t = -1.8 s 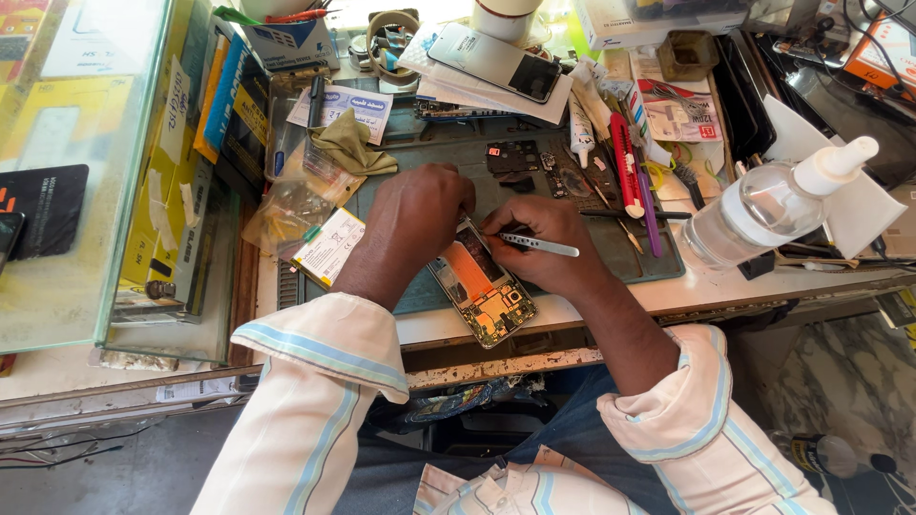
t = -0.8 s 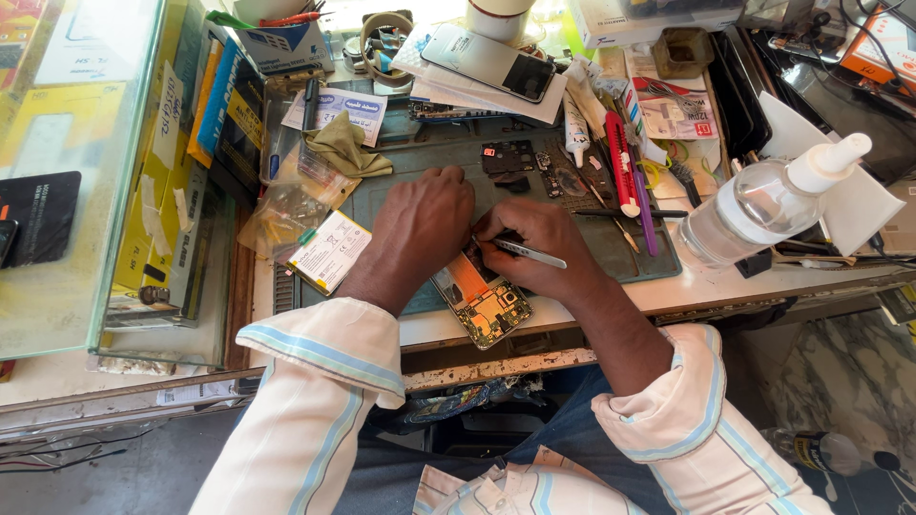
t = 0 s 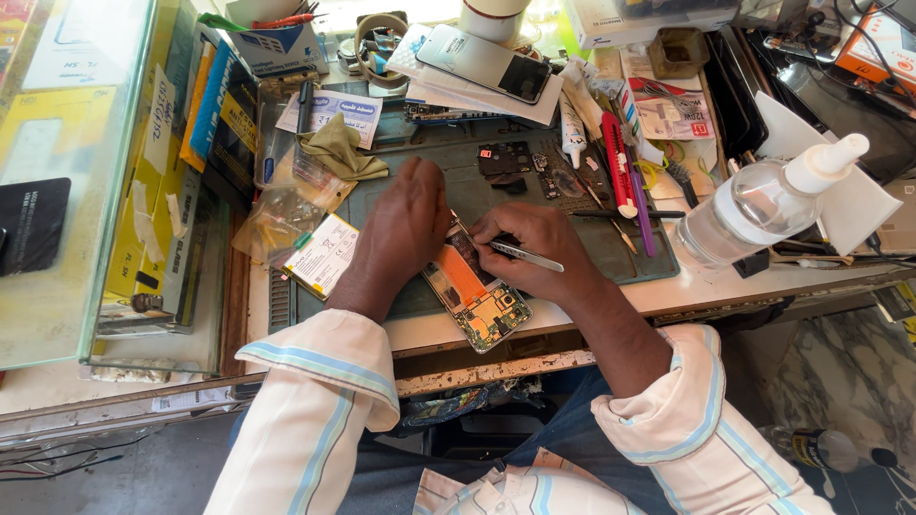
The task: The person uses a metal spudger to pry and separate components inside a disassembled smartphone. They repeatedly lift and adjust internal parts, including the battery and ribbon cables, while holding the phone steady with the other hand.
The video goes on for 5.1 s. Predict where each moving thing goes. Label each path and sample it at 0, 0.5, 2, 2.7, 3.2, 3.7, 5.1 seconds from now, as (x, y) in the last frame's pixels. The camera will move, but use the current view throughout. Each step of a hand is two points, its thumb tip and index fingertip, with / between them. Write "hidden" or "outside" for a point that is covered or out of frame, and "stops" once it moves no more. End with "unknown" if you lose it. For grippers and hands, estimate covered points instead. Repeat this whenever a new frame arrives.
left hand: (442, 195)/(433, 183) (455, 212)/(453, 209) (438, 193)/(434, 187) (494, 442)/(498, 440) (499, 445)/(489, 454) (473, 462)/(473, 464) (496, 454)/(493, 441)
right hand: (480, 251)/(488, 239) (479, 252)/(489, 238) (480, 253)/(484, 239) (470, 244)/(479, 233) (473, 245)/(479, 238) (477, 245)/(485, 239) (480, 229)/(485, 223)

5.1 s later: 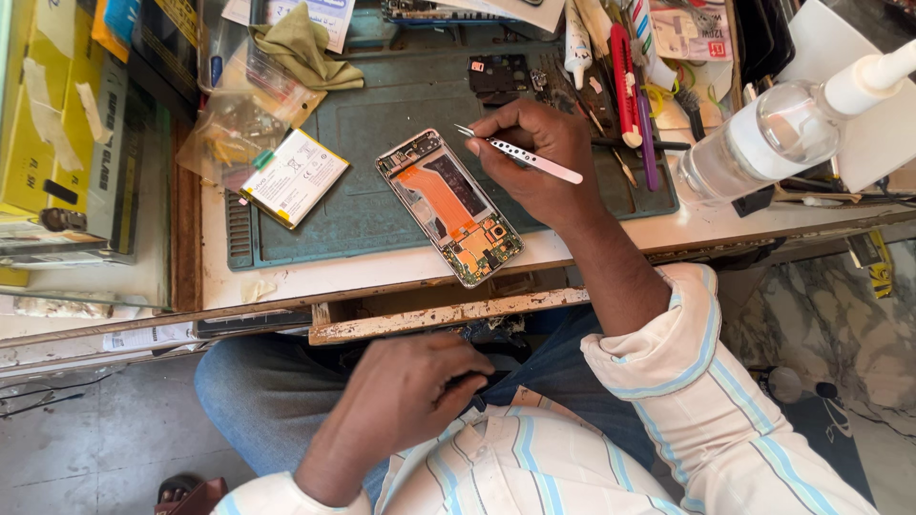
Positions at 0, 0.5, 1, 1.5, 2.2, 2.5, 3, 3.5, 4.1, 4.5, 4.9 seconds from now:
metal tweezers: (522, 154) (515, 143) (498, 150) (493, 154) (499, 151) (500, 151) (492, 152) (494, 155) (489, 157) stops
left hand: (483, 386)/(478, 374) (498, 257)/(393, 123) (496, 266)/(398, 134) stops
right hand: (474, 142)/(481, 135) (462, 138)/(475, 133) (452, 141)/(461, 138) (448, 139)/(458, 134) (450, 143)/(461, 139) (451, 141)/(462, 137) (446, 139)/(456, 133) (449, 145)/(458, 135) stops

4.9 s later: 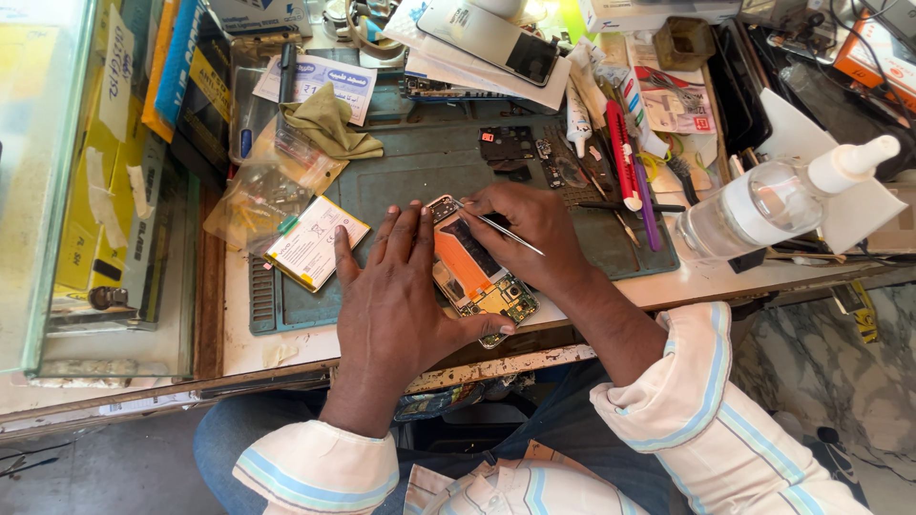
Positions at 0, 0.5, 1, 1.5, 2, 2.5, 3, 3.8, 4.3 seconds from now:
left hand: (513, 336)/(423, 206) (512, 335)/(424, 208) (514, 331)/(423, 207) (514, 332)/(422, 206) (513, 336)/(425, 205) (513, 335)/(425, 204) (512, 333)/(421, 208) (442, 189)/(444, 184) (435, 179)/(435, 180)

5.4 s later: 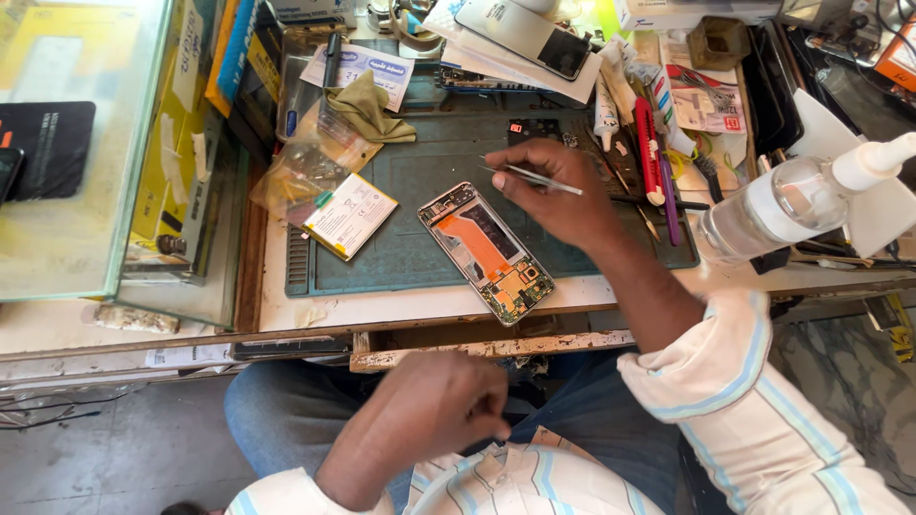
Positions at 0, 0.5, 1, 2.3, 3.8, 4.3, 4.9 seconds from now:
metal tweezers: (532, 176) (536, 189) (534, 190) (536, 188) (522, 191) stops
left hand: (500, 437)/(477, 417) (478, 251)/(423, 191) (489, 263)/(424, 195) (494, 266)/(428, 198) stops
right hand: (495, 180)/(491, 162) (493, 186)/(494, 183) (489, 187)/(493, 185) (490, 188)/(493, 184) (482, 195)/(482, 184) (489, 191)/(495, 186) (484, 190)/(491, 187)

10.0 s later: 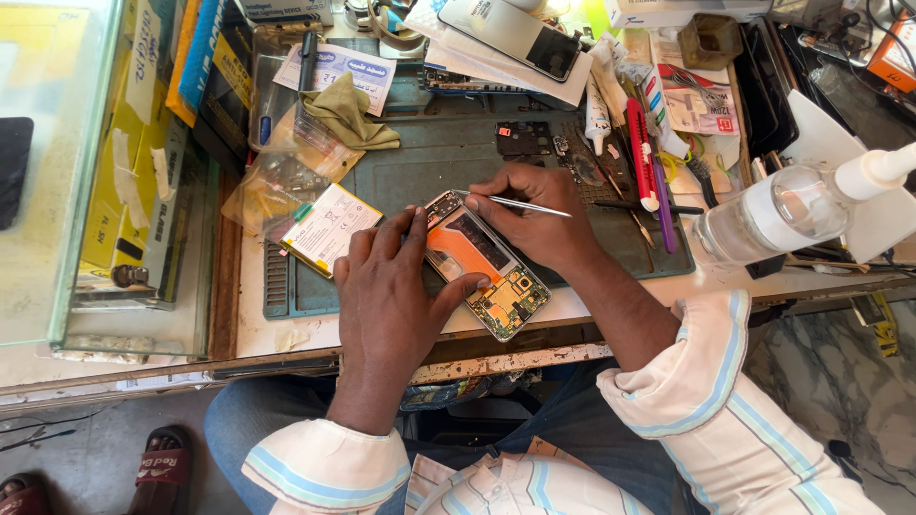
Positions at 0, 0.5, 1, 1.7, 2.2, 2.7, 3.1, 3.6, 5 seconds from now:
left hand: (485, 287)/(414, 213) (485, 288)/(411, 208) (487, 285)/(411, 206) (417, 258)/(409, 258) (438, 272)/(405, 220) (494, 293)/(414, 218) stops
right hand: (471, 200)/(477, 195) (468, 205)/(472, 196) (474, 194)/(480, 190) (478, 199)/(485, 191) (484, 192)/(490, 182) (476, 202)/(475, 189) (471, 206)/(473, 195) stops

